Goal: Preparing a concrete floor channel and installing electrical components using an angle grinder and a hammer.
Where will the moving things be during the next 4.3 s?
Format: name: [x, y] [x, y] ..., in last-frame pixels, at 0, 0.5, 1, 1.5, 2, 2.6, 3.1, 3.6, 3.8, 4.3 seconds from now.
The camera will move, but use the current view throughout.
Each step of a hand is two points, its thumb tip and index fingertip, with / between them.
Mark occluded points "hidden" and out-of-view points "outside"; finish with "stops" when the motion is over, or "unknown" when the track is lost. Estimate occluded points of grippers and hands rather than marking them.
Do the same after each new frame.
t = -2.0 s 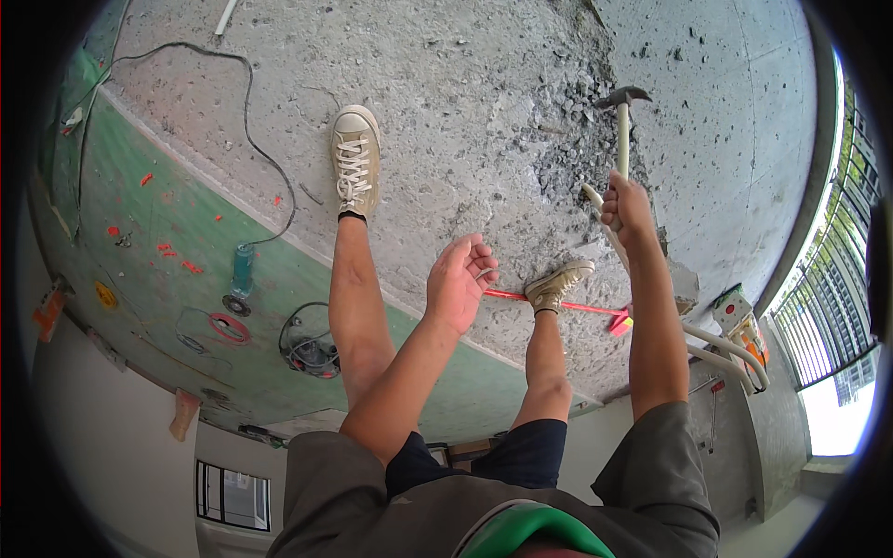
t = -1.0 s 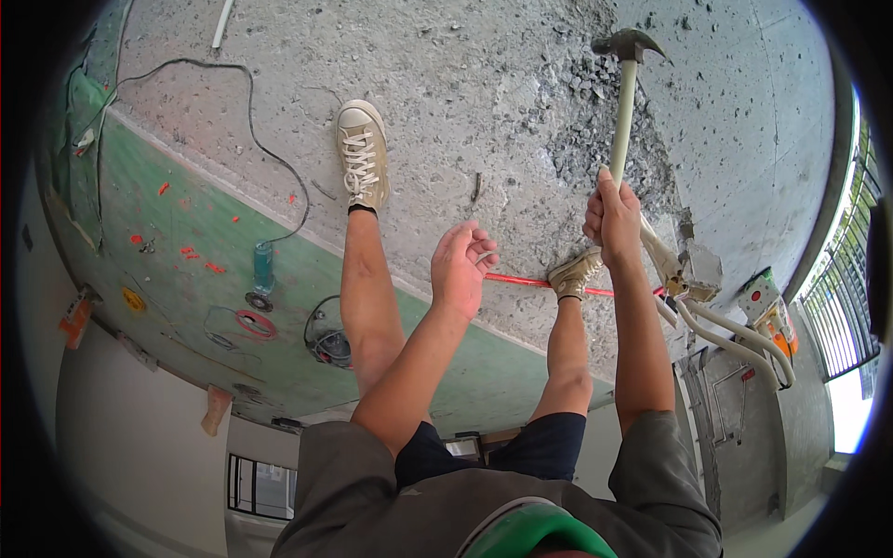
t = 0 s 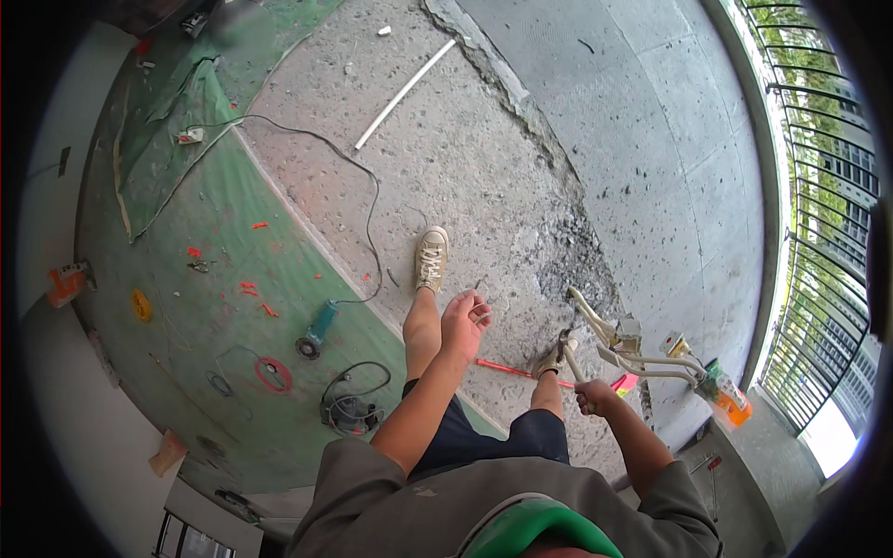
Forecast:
claw hammer with pale handle: [573, 365] [626, 314] [628, 254] [664, 177] [646, 103] outside outside outside outside [226, 174]
left hand: [468, 301]/[470, 296] [275, 364]/[278, 361] [375, 343]/[371, 332] [413, 338]/[408, 326] [310, 209]/[314, 205] [389, 135]/[395, 136] [626, 96]/[622, 104] [581, 224]/[575, 224] [557, 260]/[552, 257] [452, 304]/[456, 298]
right hand: [575, 385]/[579, 390] [629, 362]/[634, 365] [669, 287]/[666, 288] [708, 200]/[695, 194] [687, 93]/[675, 91] outside outside outside outside [185, 204]/[193, 197]

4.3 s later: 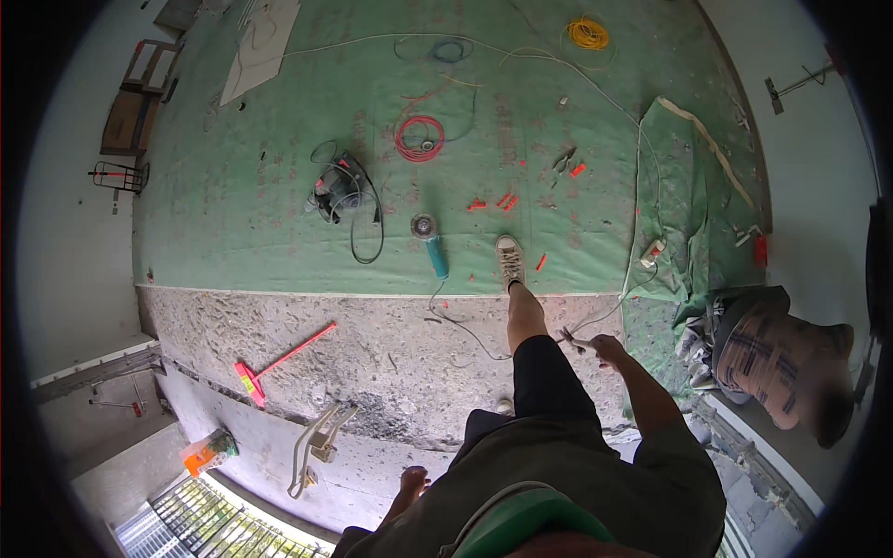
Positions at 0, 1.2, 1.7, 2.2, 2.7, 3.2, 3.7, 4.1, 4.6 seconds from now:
claw hammer with pale handle: [583, 343] [503, 142] [503, 142] [503, 142] [503, 142] [503, 142] hidden hidden hidden
left hand: [428, 470]/[428, 467] [357, 379]/[346, 363] [340, 364]/[343, 359] [352, 391]/[353, 385] [370, 416]/[373, 410] [432, 433]/[438, 426] [573, 483]/[579, 474] [565, 506]/[569, 499] [524, 548]/[525, 543]
right hand: [591, 344]/[589, 348] [602, 280]/[611, 264] [534, 462]/[541, 453] [516, 508]/[517, 504] [452, 529]/[456, 522] outside [416, 549]/[418, 546] [401, 516]/[400, 510] [404, 554]/[404, 549]

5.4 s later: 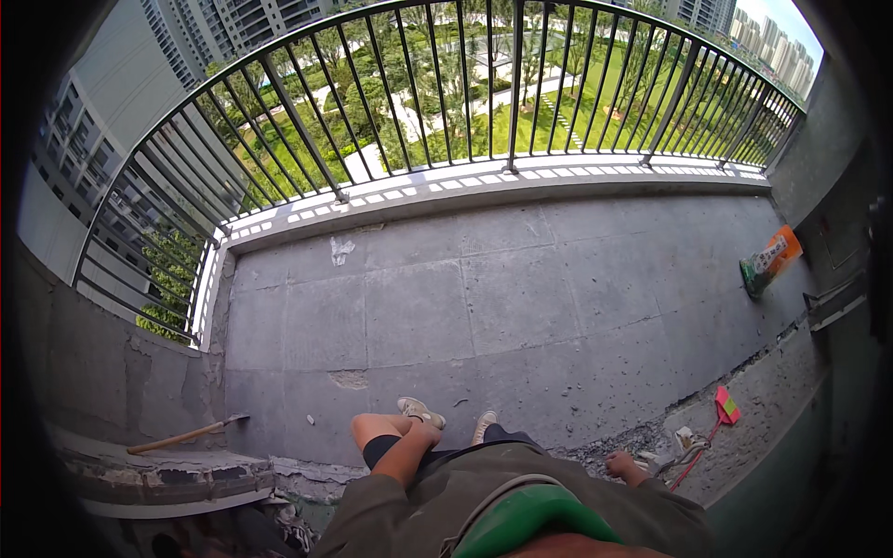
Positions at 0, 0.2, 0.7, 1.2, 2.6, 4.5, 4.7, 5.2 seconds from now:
left hand: [432, 449]/[432, 445] [439, 392]/[437, 389] [434, 434]/[436, 428] [445, 424]/[449, 421] [410, 440]/[412, 434] [416, 426]/[416, 427] [419, 431]/[419, 435] [428, 433]/[427, 440]
right hand: [604, 472]/[602, 466] [600, 458]/[598, 456] [595, 451]/[593, 448] [608, 453]/[608, 451] [549, 437]/[549, 435] [434, 441]/[431, 440] [439, 444]/[436, 446] [433, 441]/[435, 447]

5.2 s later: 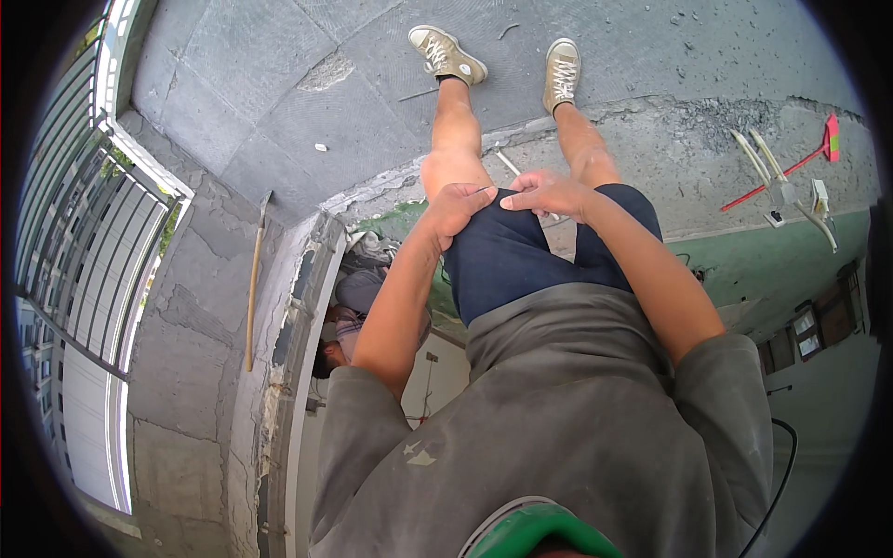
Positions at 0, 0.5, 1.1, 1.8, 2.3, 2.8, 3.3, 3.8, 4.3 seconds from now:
left hand: [495, 191]/[498, 203] [484, 184]/[489, 196] [484, 181]/[494, 189] [490, 179]/[498, 186] [494, 176]/[502, 184] [501, 170]/[510, 178] [497, 168]/[505, 172] [489, 164]/[496, 170] [481, 169]/[489, 173]
right hand: [510, 202]/[514, 204] [519, 196]/[516, 179] [520, 207]/[525, 199] [525, 203]/[529, 203] [545, 177]/[544, 180] [524, 213]/[539, 210] [540, 196]/[545, 186] [552, 183]/[560, 144] [540, 192]/[548, 189]

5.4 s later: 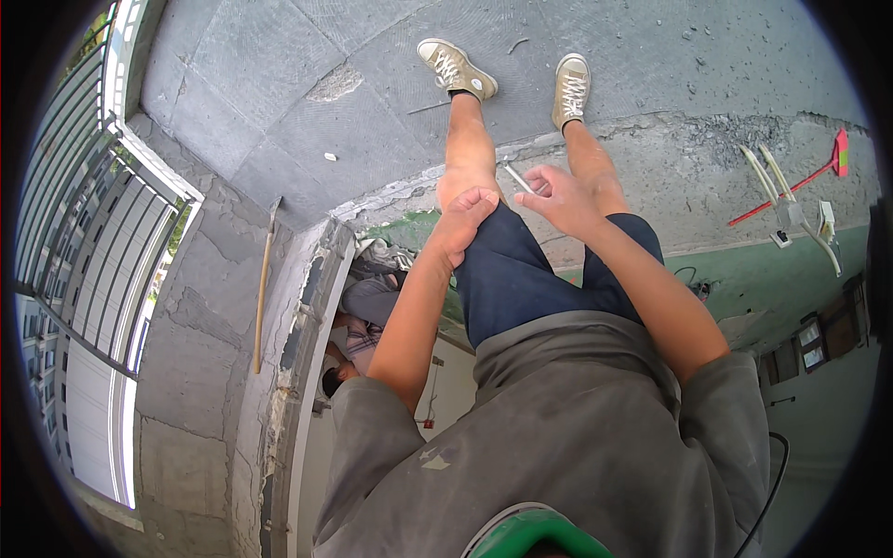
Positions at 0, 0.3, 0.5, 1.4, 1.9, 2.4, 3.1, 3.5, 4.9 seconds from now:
left hand: [496, 198]/[498, 203] [496, 199]/[499, 204] [499, 199]/[501, 203] [551, 235]/[531, 226] [537, 211]/[537, 213] [524, 199]/[525, 199] [528, 197]/[529, 196] [531, 201]/[531, 201] [518, 210]/[507, 205]
right hand: [527, 198]/[528, 184] [537, 218]/[526, 204] [538, 245]/[527, 240] [557, 217]/[557, 216] [563, 257]/[567, 251] [551, 231]/[559, 232] [548, 227]/[563, 237] [556, 243]/[566, 232] [540, 224]/[553, 203]

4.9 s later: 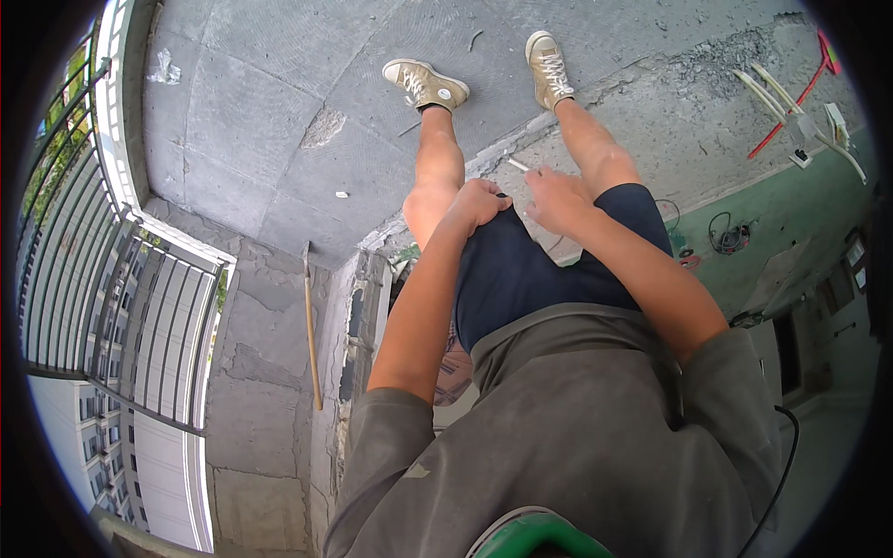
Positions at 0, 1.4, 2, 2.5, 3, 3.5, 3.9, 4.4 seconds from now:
left hand: [509, 205]/[499, 202] [511, 224]/[509, 208] [457, 296]/[457, 291] [391, 294]/[394, 287] [434, 290]/[427, 282] [524, 299]/[524, 291] [432, 408]/[420, 401] [750, 231]/[761, 223]
right hand: [529, 214]/[538, 189] [612, 241]/[599, 215] [754, 145]/[733, 96] outside unknown

